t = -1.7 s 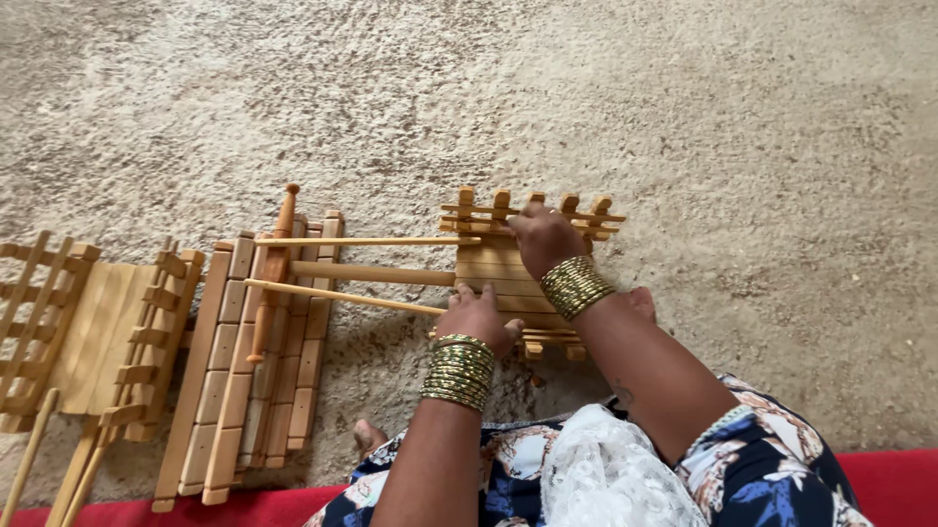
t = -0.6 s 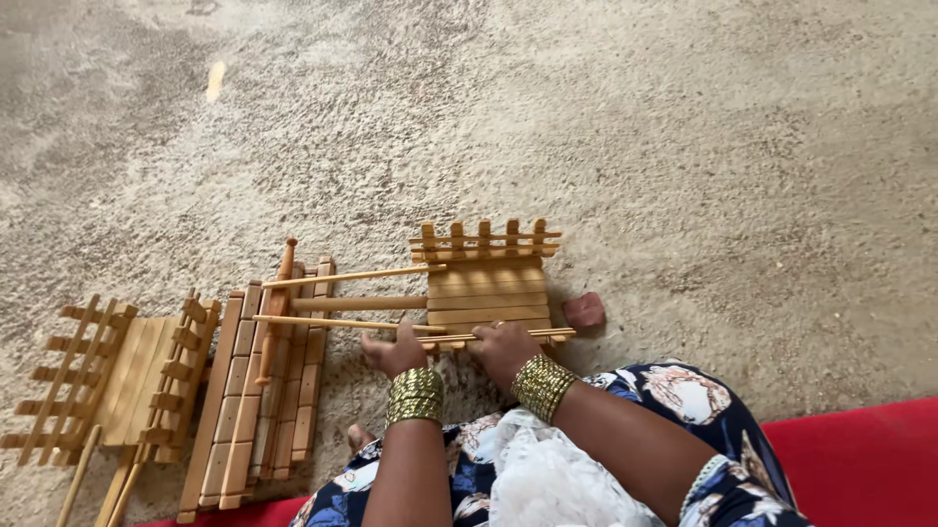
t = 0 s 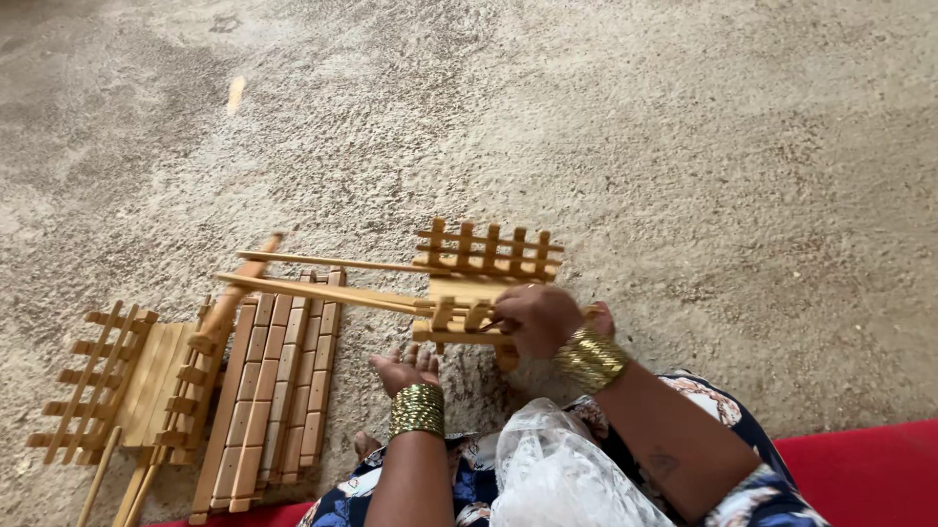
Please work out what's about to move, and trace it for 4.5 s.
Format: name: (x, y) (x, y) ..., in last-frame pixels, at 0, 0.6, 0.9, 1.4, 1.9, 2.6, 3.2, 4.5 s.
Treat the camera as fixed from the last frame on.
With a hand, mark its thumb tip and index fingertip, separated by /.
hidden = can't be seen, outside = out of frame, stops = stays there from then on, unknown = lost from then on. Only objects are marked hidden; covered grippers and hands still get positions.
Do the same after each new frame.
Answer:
wooden toy bullock cart with yoke: (443, 300) (428, 334) (435, 328) (455, 313) (448, 322) (453, 304) (447, 286) (437, 277)
small folded sandpaper piece: (494, 324) hidden hidden hidden hidden (525, 247) hidden (520, 237)
left hand: (364, 354)/(398, 340) (361, 324)/(367, 319) (355, 332)/(359, 342) (418, 335)/(396, 324) (396, 323)/(381, 298) (408, 304)/(401, 299) (407, 297)/(399, 293) (393, 296)/(389, 289)
right hand: (498, 315)/(499, 322) (523, 305)/(514, 302) (506, 277)/(499, 274) (523, 254)/(511, 238) (519, 260)/(513, 248) (529, 245)/(530, 241) (517, 265)/(508, 280) (523, 244)/(521, 239)

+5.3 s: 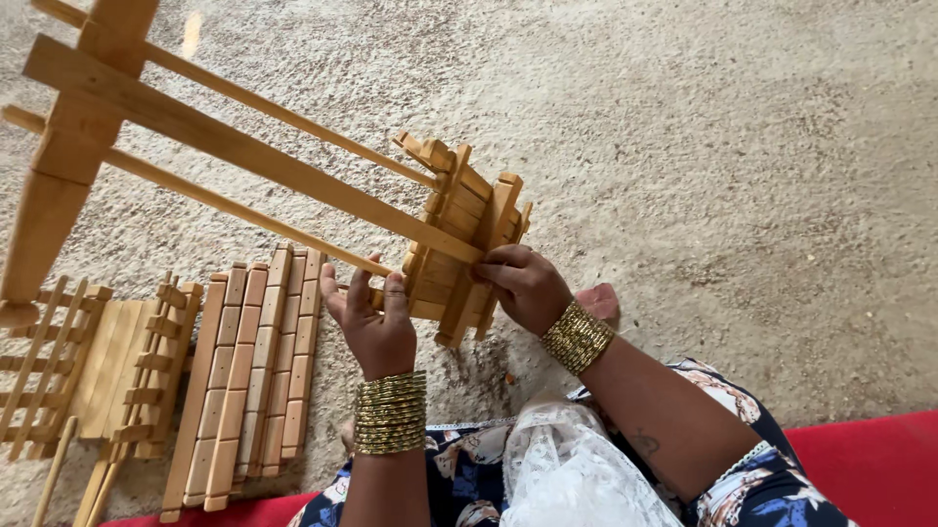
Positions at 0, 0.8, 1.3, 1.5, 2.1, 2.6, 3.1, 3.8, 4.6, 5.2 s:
wooden toy bullock cart with yoke: (432, 237) (433, 236) (445, 232) (432, 233) (449, 233) (451, 232) (448, 234) (433, 235) (442, 232) (436, 189)
left hand: (395, 277)/(378, 255) (397, 273)/(378, 251) (411, 273)/(394, 254) (399, 273)/(381, 253) (416, 276)/(396, 252) (418, 275)/(400, 253) (410, 273)/(394, 254) (393, 273)/(373, 253) (409, 275)/(393, 257) (446, 273)/(435, 260)
right hand: (481, 279)/(477, 270) (465, 336)/(458, 337) (472, 328)/(464, 327) (458, 367)/(448, 369) (451, 383)/(445, 384) (456, 395)/(454, 391) (459, 360)/(456, 353) (461, 286)/(465, 280) (444, 294)/(443, 286) (420, 212)/(413, 203)

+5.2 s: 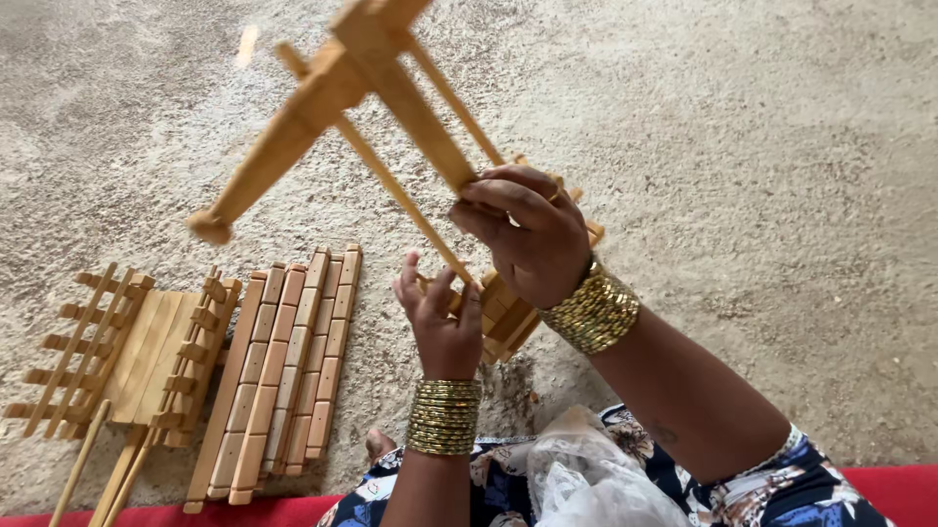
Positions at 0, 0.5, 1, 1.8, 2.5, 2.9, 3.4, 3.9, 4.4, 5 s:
wooden toy bullock cart with yoke: (472, 205) (499, 215) (521, 261) (529, 253) (509, 250) (465, 279) (469, 281) (461, 276) (434, 273) (443, 275)
left hand: (475, 286)/(465, 273) (484, 282)/(469, 265) (497, 286)/(486, 269) (489, 289)/(479, 271) (473, 284)/(458, 274) (427, 284)/(414, 294) (427, 282)/(421, 278) (417, 283)/(412, 285) (395, 285)/(390, 286) (398, 284)/(390, 286)
right hand: (466, 224)/(461, 216) (500, 262)/(499, 254) (485, 206)/(483, 201) (519, 173)/(511, 171) (550, 267)/(537, 266) (528, 294)/(512, 296) (549, 257)/(546, 254) (574, 231)/(568, 237) (508, 323)/(499, 321) (515, 295)/(508, 284)

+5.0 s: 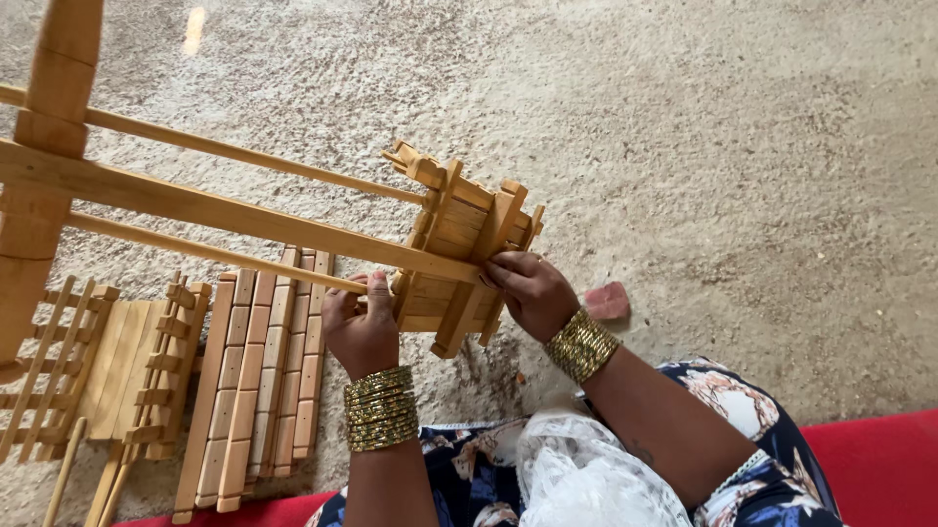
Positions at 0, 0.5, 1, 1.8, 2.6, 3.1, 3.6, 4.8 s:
wooden toy bullock cart with yoke: (422, 262) (423, 259) (404, 261) (410, 260) (411, 258) (418, 264) (399, 267) (421, 276)
small folded sandpaper piece: (488, 278) (523, 231) hidden hidden hidden hidden hidden hidden
left hand: (376, 276)/(368, 278) (381, 274)/(375, 277) (359, 280)/(357, 280) (364, 279)/(361, 279) (362, 279)/(363, 282) (371, 277)/(375, 282) (347, 281)/(353, 288) (323, 294)/(356, 283)
right hand: (497, 277)/(489, 267) (518, 239)/(522, 230) (473, 331)/(463, 327) (473, 329)/(470, 328) (485, 328)/(483, 325) (542, 216)/(543, 209) (509, 260)/(505, 253) (598, 238)/(580, 224)

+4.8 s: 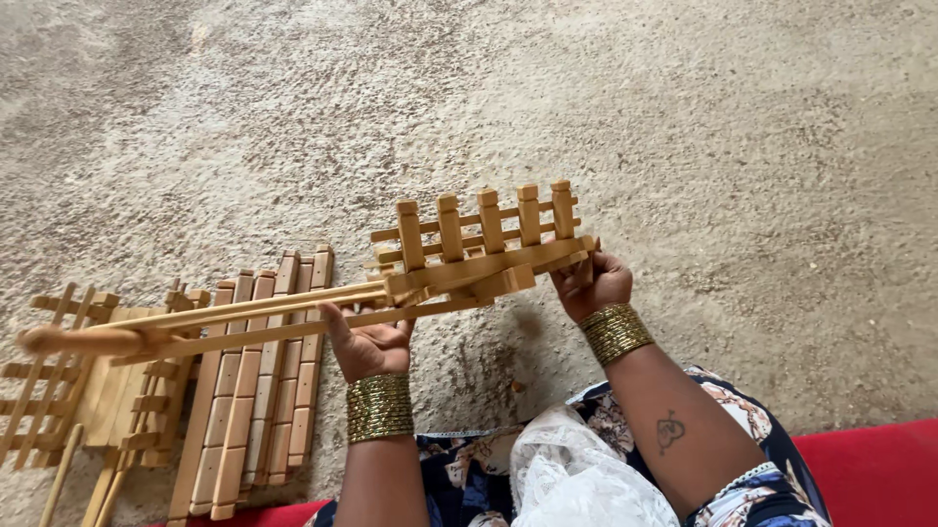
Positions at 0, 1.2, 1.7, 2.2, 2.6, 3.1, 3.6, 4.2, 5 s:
wooden toy bullock cart with yoke: (418, 284) (408, 304) (406, 308) (406, 315) (411, 315) stops
small folded sandpaper piece: hidden hidden (549, 255) (505, 314) (503, 333) (491, 346) hidden hidden hidden
left hand: (320, 301)/(353, 290) (288, 341)/(324, 308) (287, 345)/(328, 308) (279, 342)/(323, 299) (290, 328)/(314, 312) (324, 290)/(352, 300) (316, 309)/(326, 285) (300, 310)/(329, 290) (307, 312)/(335, 291)
right hand: (593, 246)/(576, 233) (573, 270)/(573, 265) (555, 267)/(552, 259) (513, 313)/(504, 307) (520, 330)/(504, 329) (508, 351)/(489, 347) (518, 335)/(502, 334) (510, 342)/(498, 341) (487, 344)/(478, 342)

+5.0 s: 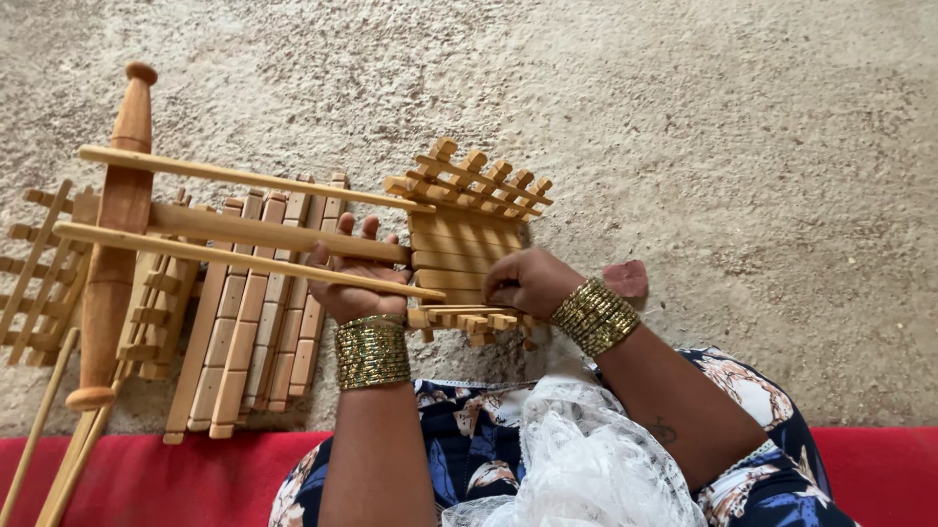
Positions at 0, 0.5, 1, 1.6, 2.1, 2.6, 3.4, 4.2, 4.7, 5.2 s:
small folded sandpaper piece: hidden hidden (493, 284) (478, 304) (474, 315) (477, 293) (495, 298) (485, 292) (478, 288) (474, 292)
left hand: (316, 244)/(346, 225) (320, 240)/(346, 224) (327, 238)/(350, 222) (329, 238)/(353, 219) (325, 239)/(352, 220) (327, 239)/(351, 222) (310, 242)/(341, 226) (306, 241)/(343, 225) (304, 239)/(344, 221) (332, 234)/(332, 214)
right hand: (496, 300)/(487, 297) (525, 291)/(515, 284) (513, 294)/(494, 285) (492, 308)/(480, 302) (487, 330)/(485, 321) (491, 303)/(482, 300) (500, 302)/(490, 299) (530, 293)/(528, 289) (491, 298)/(479, 293) (491, 298)/(478, 294)

